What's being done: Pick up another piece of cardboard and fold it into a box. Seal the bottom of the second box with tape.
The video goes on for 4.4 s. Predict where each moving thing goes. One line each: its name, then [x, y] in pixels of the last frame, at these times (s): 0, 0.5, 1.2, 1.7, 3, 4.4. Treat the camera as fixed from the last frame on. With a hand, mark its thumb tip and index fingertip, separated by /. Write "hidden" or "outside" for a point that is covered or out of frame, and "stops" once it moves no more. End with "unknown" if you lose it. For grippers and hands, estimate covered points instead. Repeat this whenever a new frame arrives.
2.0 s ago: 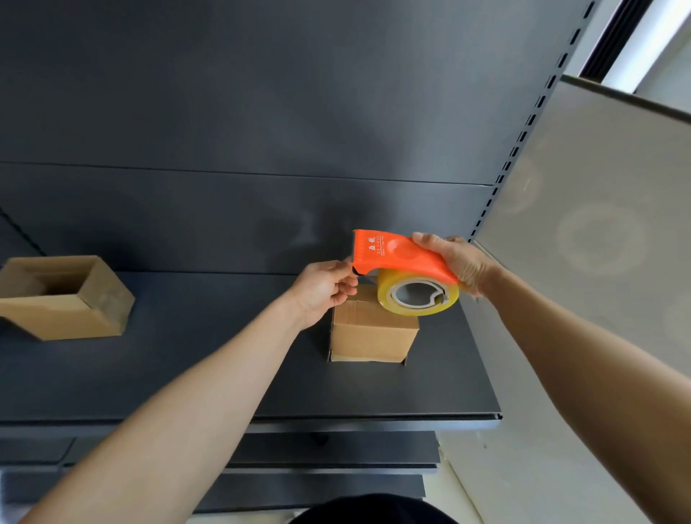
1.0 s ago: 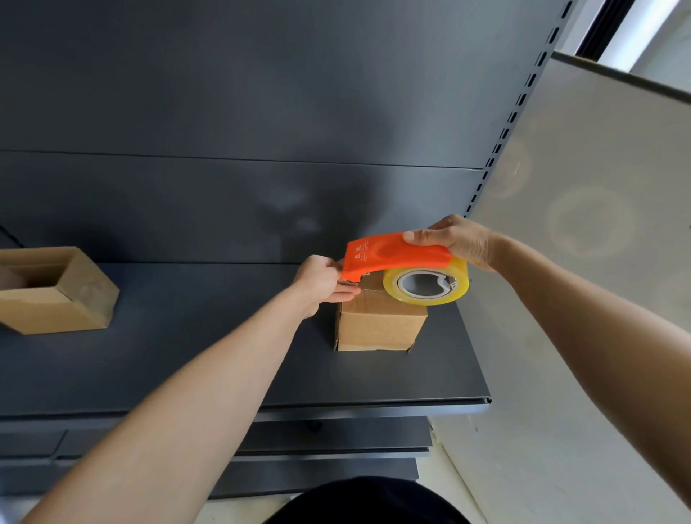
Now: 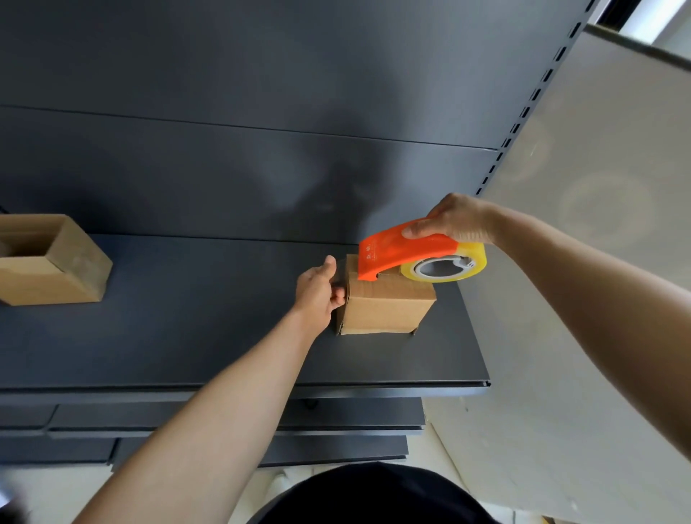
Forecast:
orange tape dispenser with yellow tape roll: [424, 253] [421, 254] [420, 252] [422, 252] [459, 253] [498, 302]
small brown cardboard box: [387, 299] [378, 301] [382, 306] [387, 307] [431, 304] [458, 304]
left hand: [334, 258]/[337, 272] [345, 264]/[342, 287] [343, 265]/[339, 284] [336, 271]/[344, 264] [373, 302]/[373, 252] [373, 304]/[374, 252]
right hand: [400, 230]/[429, 240] [395, 231]/[427, 242] [393, 224]/[421, 234] [394, 221]/[420, 231] [433, 229]/[453, 242] [465, 288]/[496, 288]

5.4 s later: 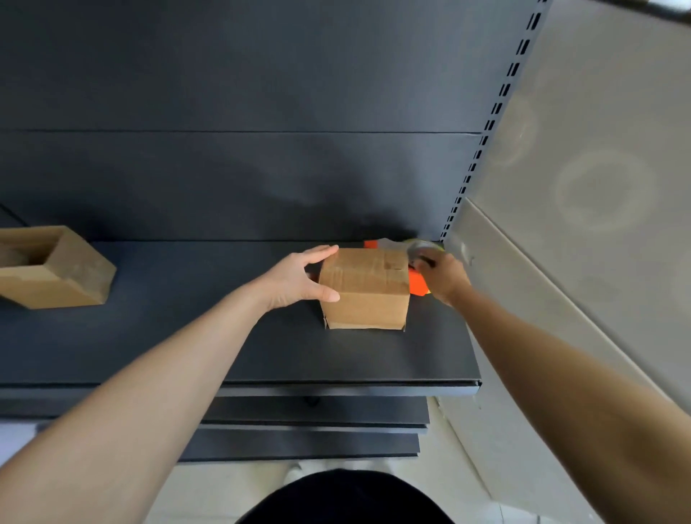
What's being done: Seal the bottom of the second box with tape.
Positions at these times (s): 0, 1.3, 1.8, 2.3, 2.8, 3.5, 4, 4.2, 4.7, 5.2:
small brown cardboard box: [365, 287] [363, 301] [331, 271] [318, 293] [203, 298] [56, 302] [30, 299] [27, 286] stops
left hand: [339, 299]/[339, 246] [341, 270]/[330, 270] [272, 295]/[284, 258] [274, 274]/[266, 282] [138, 307]/[130, 304] outside outside outside unknown
right hand: [414, 261]/[409, 259] [371, 291]/[375, 301] [356, 232]/[358, 256] [341, 246]/[346, 265] [206, 252]/[223, 276] [56, 273]/[77, 301] outside outside unknown

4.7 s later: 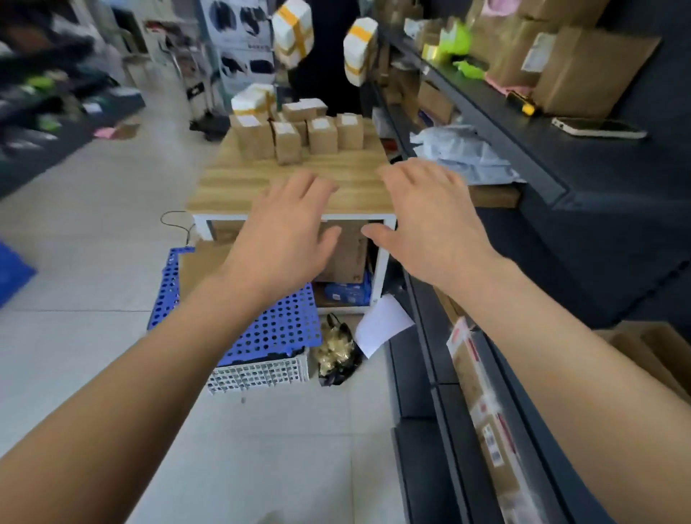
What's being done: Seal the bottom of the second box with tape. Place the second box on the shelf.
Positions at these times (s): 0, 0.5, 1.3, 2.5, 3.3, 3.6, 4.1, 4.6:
flattened brown cardboard box: [201, 270] [201, 270] [201, 270] [207, 261] [328, 148] [467, 247] outside outside
brown cardboard box with ragged flap edge: [248, 290] [248, 290] [248, 290] [252, 266] [357, 181] [530, 371] hidden hidden
left hand: [333, 227]/[330, 186] [73, 162]/[58, 110] [162, 232]/[155, 218] [182, 271]/[181, 273] [281, 154]/[284, 151] [402, 227]/[403, 226] outside outside
right hand: [362, 222]/[380, 172] [102, 149]/[113, 82] [193, 220]/[205, 202] [254, 268]/[257, 269] [364, 189]/[361, 191] [529, 379]/[548, 386] unknown

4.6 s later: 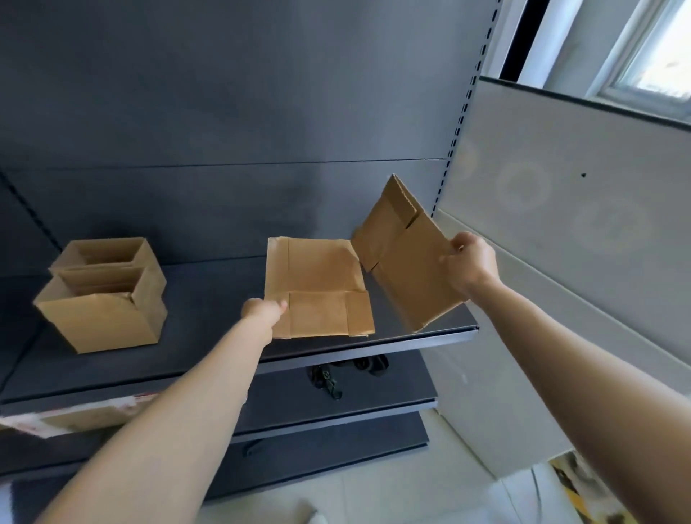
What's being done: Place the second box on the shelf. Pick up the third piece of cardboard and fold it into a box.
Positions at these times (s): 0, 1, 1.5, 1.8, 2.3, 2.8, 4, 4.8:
brown cardboard box with ragged flap edge: [408, 253] [409, 260] [414, 263] stops
left hand: [285, 301]/[263, 304] [390, 219]/[352, 218] [394, 235]/[361, 217] [389, 241]/[361, 216] [391, 246]/[372, 219] [389, 253]/[385, 231] [393, 264]/[392, 220] [408, 249]/[382, 220]
right hand: [448, 256]/[446, 247] [425, 244]/[420, 241] [433, 239]/[432, 255] [430, 235]/[426, 246] [447, 230]/[436, 232] [433, 221]/[440, 239] [433, 251]/[434, 247] [434, 238]/[432, 243]

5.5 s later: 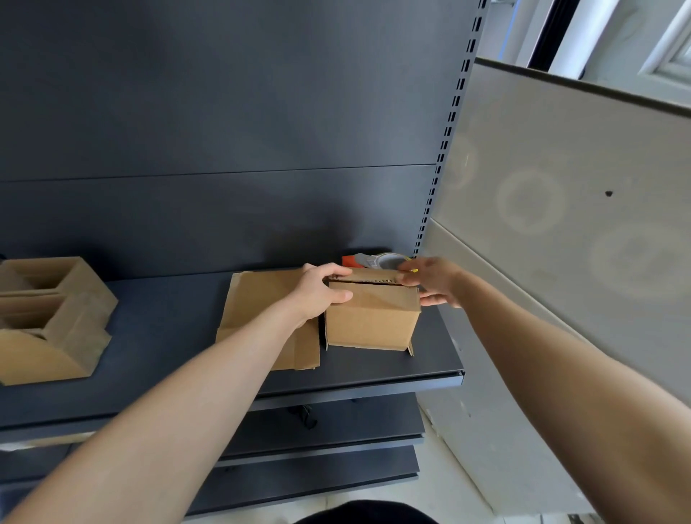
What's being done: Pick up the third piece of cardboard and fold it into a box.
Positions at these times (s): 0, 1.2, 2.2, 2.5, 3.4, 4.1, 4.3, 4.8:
orange tape dispenser with yellow tape roll: [380, 261] [378, 265] [417, 252] [410, 254] [411, 268] [426, 271] [419, 273] [408, 278]
left hand: [351, 294]/[352, 273] [362, 285]/[358, 280] [361, 282]/[360, 280] [353, 221]/[361, 251] [360, 273]/[360, 276] [338, 267]/[337, 273] [336, 274]/[325, 278] [324, 289]/[320, 295]
right hand: [397, 279]/[397, 269] [383, 271]/[386, 270] [412, 218]/[416, 233] [400, 218]/[410, 235] [393, 243]/[412, 258] [403, 253]/[419, 247] [391, 254]/[412, 252] [375, 266]/[405, 259]

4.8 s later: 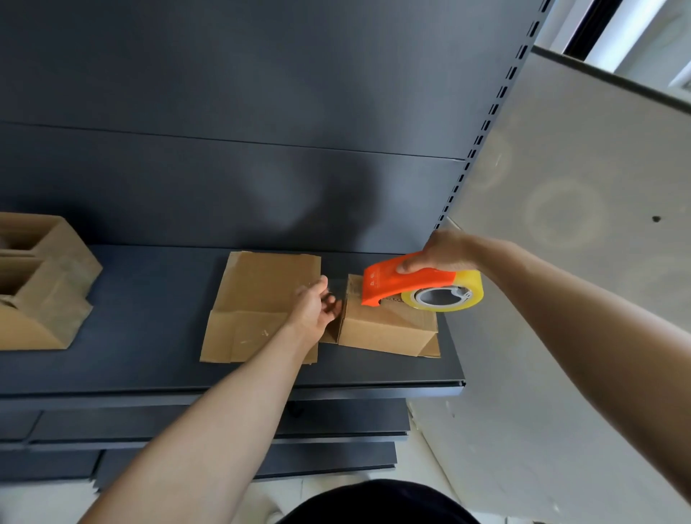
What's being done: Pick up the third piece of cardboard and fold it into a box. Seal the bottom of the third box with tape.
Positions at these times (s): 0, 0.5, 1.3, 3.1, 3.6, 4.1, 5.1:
orange tape dispenser with yellow tape roll: [424, 283] [422, 284] [421, 281] [511, 320] [561, 293] [576, 308] [485, 328]
brown cardboard box with ragged flap edge: [387, 323] [383, 321] [388, 318] [414, 314] [414, 317] [412, 319] [417, 317]
left hand: [330, 282]/[325, 288] [339, 292]/[333, 301] [337, 294]/[347, 273] [370, 318]/[367, 269] [368, 319]/[367, 270] [369, 319]/[372, 270] [367, 323]/[373, 274]
right hand: [392, 266]/[423, 261] [390, 266]/[419, 262] [388, 258]/[416, 257] [479, 308]/[510, 304] [524, 275]/[562, 274] [534, 290]/[574, 294] [453, 311]/[477, 305]

